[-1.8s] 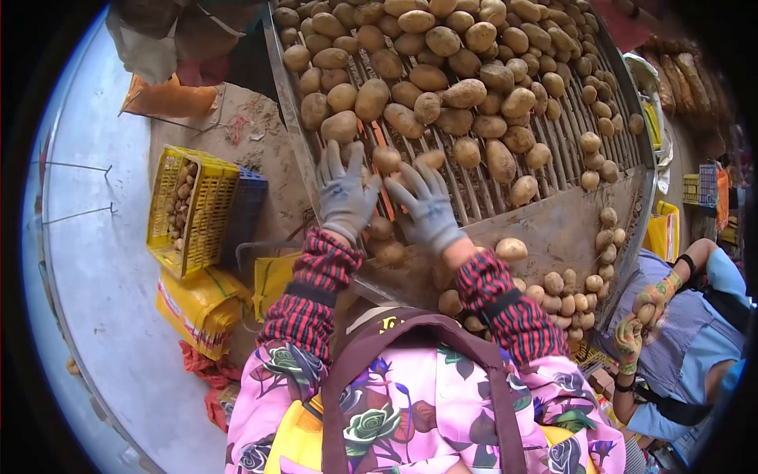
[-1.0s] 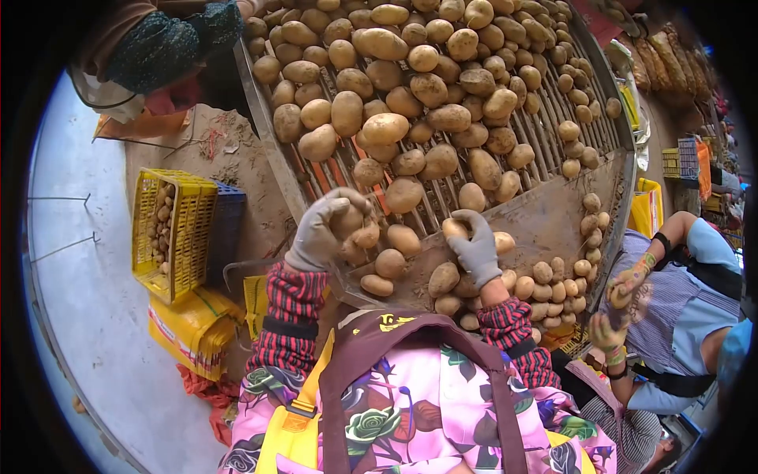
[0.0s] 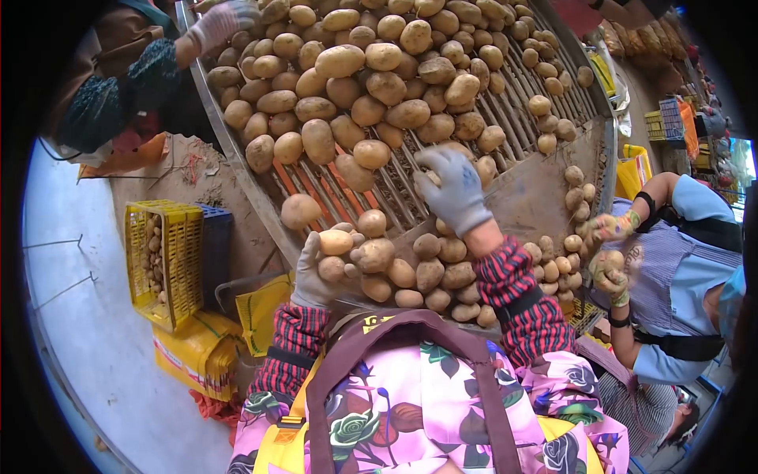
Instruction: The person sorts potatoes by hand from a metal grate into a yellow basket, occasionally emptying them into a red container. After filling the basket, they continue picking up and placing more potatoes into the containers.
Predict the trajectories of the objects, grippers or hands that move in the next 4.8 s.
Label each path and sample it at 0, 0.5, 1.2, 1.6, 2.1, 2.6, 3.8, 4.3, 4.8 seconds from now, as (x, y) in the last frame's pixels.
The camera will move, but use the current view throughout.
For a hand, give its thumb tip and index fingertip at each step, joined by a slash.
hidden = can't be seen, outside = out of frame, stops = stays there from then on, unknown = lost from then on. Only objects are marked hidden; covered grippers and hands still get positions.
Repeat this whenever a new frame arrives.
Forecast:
handful of small potatoes: (335, 252) (322, 253) (344, 224) (355, 227) (297, 304) (268, 337) (431, 408) hidden hidden
dirty brown potato: hidden hidden (434, 69) (454, 164) (380, 263) (200, 306) hidden hidden hidden
left hand: (308, 231)/(343, 225) (294, 233)/(329, 225) (299, 208)/(343, 196) (313, 203)/(357, 200) (264, 288)/(293, 285) (243, 334)/(257, 321) (447, 465)/(468, 463) outside/(471, 473) (451, 275)/(457, 266)
right hand: (415, 178)/(415, 159) (443, 177)/(448, 159) (432, 82)/(436, 52) (447, 180)/(464, 142) (382, 269)/(375, 247) (203, 315)/(187, 293) (438, 408)/(435, 399) (483, 367)/(489, 361) (487, 278)/(492, 267)

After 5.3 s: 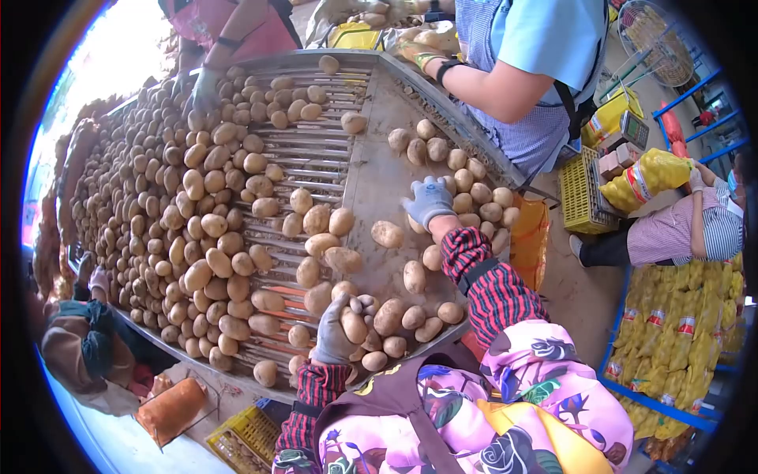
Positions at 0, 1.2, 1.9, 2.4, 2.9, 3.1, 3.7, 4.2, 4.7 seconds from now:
handful of smooth potatoes: (354, 324) (299, 252) (278, 292) (283, 300) (280, 308) (274, 320) (265, 364) (333, 396) (523, 398)
few small brown potatoes: hidden hidden (303, 150) (299, 154) (295, 158) (272, 177) (251, 222) (439, 337) (557, 408)
left hand: (339, 291)/(355, 305) (270, 248)/(296, 226) (249, 295)/(269, 268) (254, 300)/(269, 271) (253, 308)/(264, 280) (246, 323)/(258, 293) (239, 366)/(244, 337) (322, 393)/(329, 376) (536, 378)/(541, 385)
right hand: (403, 200)/(414, 189) (313, 195)/(304, 181) (297, 156)/(291, 150) (301, 144)/(290, 133) (285, 170)/(284, 163) (278, 182)/(271, 168) (251, 229)/(244, 212) (437, 323)/(423, 316) (569, 400)/(564, 393)

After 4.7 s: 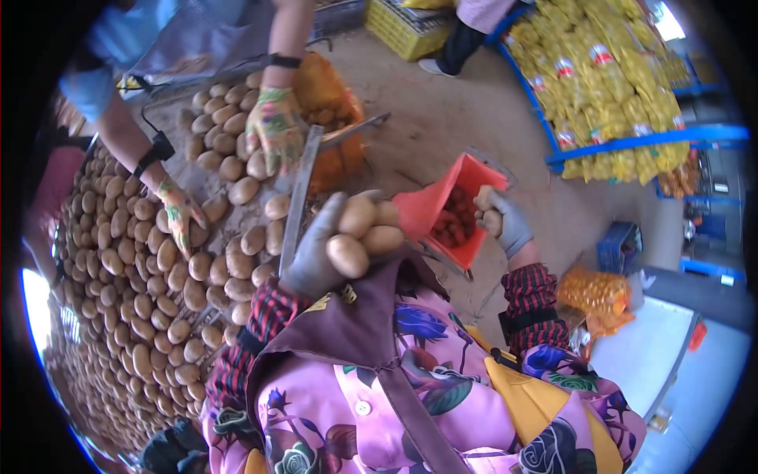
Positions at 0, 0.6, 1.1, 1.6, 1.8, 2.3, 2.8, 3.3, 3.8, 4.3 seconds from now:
handful of small potatoes: hidden hidden hidden hidden hidden hidden hidden (168, 298) (172, 317) (193, 337)
left hand: (342, 199)/(381, 200) (271, 259)/(287, 243) (242, 375)/(234, 376) (169, 305)/(153, 308) (177, 299)/(157, 302) (196, 303)/(184, 301) (191, 285)/(181, 280) (154, 306)/(161, 279) (163, 324)/(157, 305) (184, 349)/(179, 330)
right hand: (490, 191)/(480, 189) (380, 166)/(377, 162) (249, 350)/(224, 354) (173, 288)/(159, 280) (201, 290)/(184, 286) (172, 274)/(166, 274) (169, 229)/(164, 234) (147, 250)/(143, 245) (151, 267)/(143, 257) (152, 264)/(143, 260)

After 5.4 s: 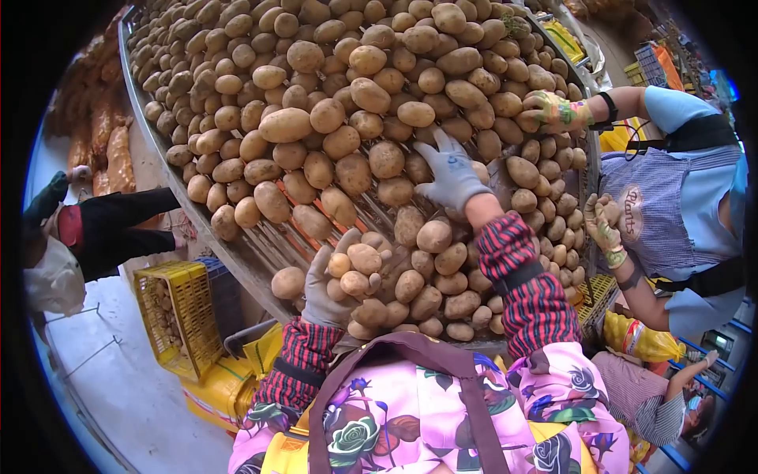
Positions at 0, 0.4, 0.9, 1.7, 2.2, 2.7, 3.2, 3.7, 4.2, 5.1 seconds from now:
handful of small potatoes: (352, 271) (344, 271) (350, 274) (485, 387) hidden hidden hidden hidden hidden hidden
left hand: (320, 247)/(351, 228) (309, 247)/(341, 226) (311, 252)/(347, 229) (504, 376)/(500, 385) (481, 343)/(483, 348) (332, 318)/(323, 301) (392, 257)/(390, 237) (386, 260)/(399, 254) (384, 296)/(390, 302) (350, 270)/(382, 263)
right hand: (420, 180)/(419, 147) (415, 157)/(412, 140) (413, 168)/(414, 133) (506, 406)/(506, 393) (498, 362)/(501, 359) (369, 329)/(353, 314) (427, 270)/(427, 260) (424, 283)/(427, 255) (470, 260)/(488, 241) (483, 257)/(492, 236)

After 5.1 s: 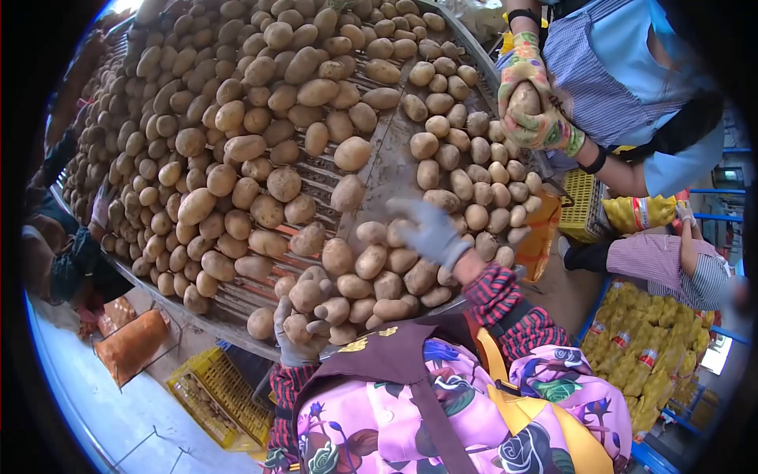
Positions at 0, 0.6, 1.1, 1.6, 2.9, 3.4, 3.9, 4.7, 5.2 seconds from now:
handful of round potatoes: (303, 310) (321, 264) (287, 282) (291, 280) hidden hidden hidden hidden hidden
large oblong potato: hidden hidden hidden hidden hidden (347, 255) (347, 255) (339, 274) (294, 344)
left hand: (282, 291)/(308, 272) (294, 242)/(334, 223) (256, 269)/(292, 248) (258, 266)/(301, 236) (494, 329)/(499, 333) (316, 350)/(326, 337) (277, 246)/(249, 220) (309, 263)/(327, 248) (261, 337)/(275, 321)
right hand: (398, 220)/(398, 195) (458, 192)/(459, 171) (425, 82)/(441, 66) (414, 141)/(407, 119) (507, 346)/(509, 341) (375, 275)/(367, 248) (363, 231)/(362, 200) (328, 268)/(319, 245) (383, 290)/(374, 255)

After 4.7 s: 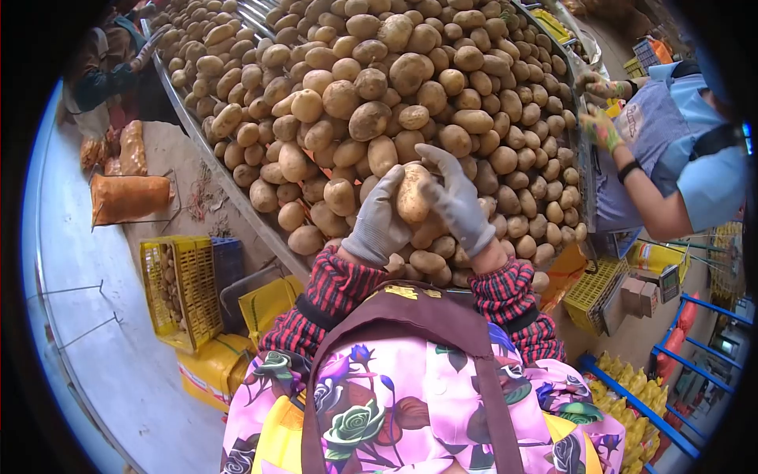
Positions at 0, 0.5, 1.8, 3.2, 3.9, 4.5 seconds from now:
large oblong potato: (413, 193) (322, 240) (295, 322) hidden hidden hidden
large oval potato: (386, 266) (386, 266) (291, 294) hidden hidden hidden
plump tan potato: hidden (368, 185) (368, 185) (368, 185) (338, 237) (331, 259)
long pale potato: (383, 155) (383, 155) (383, 155) (383, 155) (291, 162) (326, 225)
left hand: (395, 168)/(417, 165) (299, 211)/(325, 203) (261, 299)/(282, 283) (264, 284)/(263, 272) (280, 236)/(301, 226) (285, 224)/(312, 210)
right hand: (421, 173)/(419, 154) (434, 235)/(447, 198) (267, 327)/(253, 284) (343, 218)/(334, 197) (281, 185)/(274, 173) (338, 200)/(333, 171)

